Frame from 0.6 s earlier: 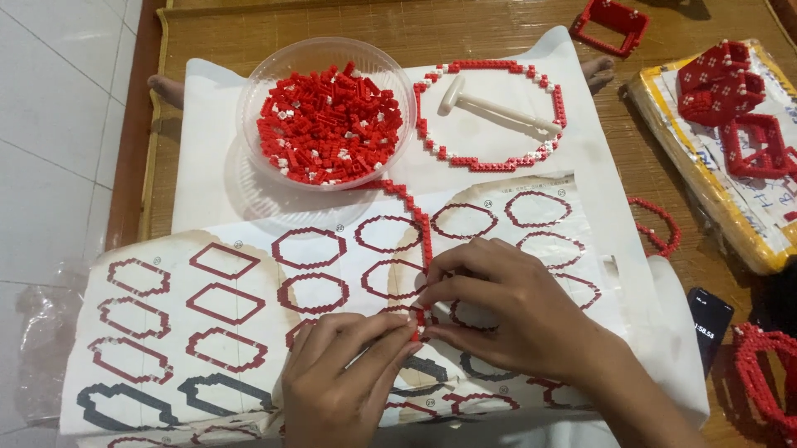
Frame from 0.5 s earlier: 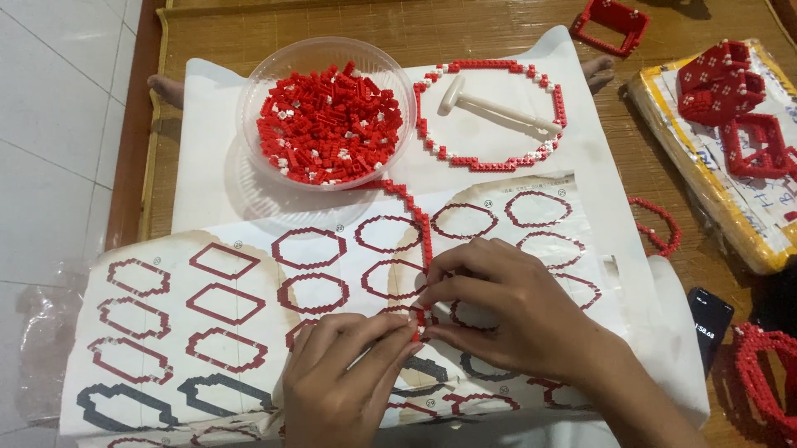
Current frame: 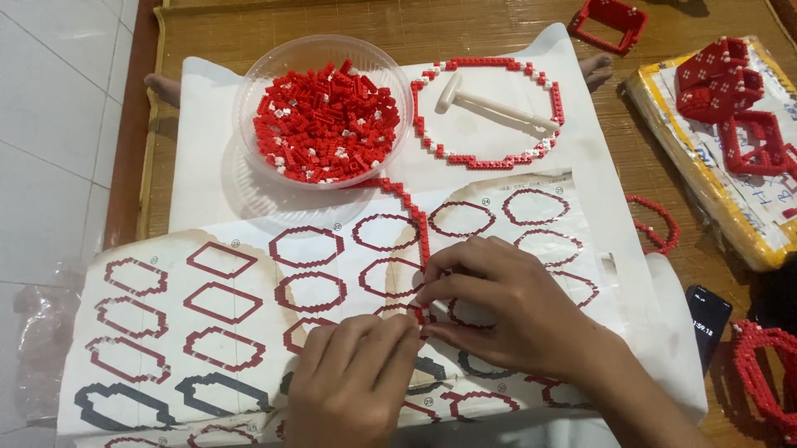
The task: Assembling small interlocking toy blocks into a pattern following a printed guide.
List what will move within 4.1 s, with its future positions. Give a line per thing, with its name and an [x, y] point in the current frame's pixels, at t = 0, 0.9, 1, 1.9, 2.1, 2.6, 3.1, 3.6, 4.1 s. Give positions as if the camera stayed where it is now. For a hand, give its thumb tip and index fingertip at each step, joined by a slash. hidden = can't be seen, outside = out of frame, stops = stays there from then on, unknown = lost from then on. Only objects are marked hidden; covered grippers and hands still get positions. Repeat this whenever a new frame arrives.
left hand: [415, 323]/[412, 330] [423, 338]/[410, 337] [412, 335]/[411, 332] [409, 341]/[410, 331] [407, 339]/[407, 334] [406, 339]/[408, 334] [410, 340]/[407, 331] [408, 341]/[406, 332] [340, 166]/[347, 147]

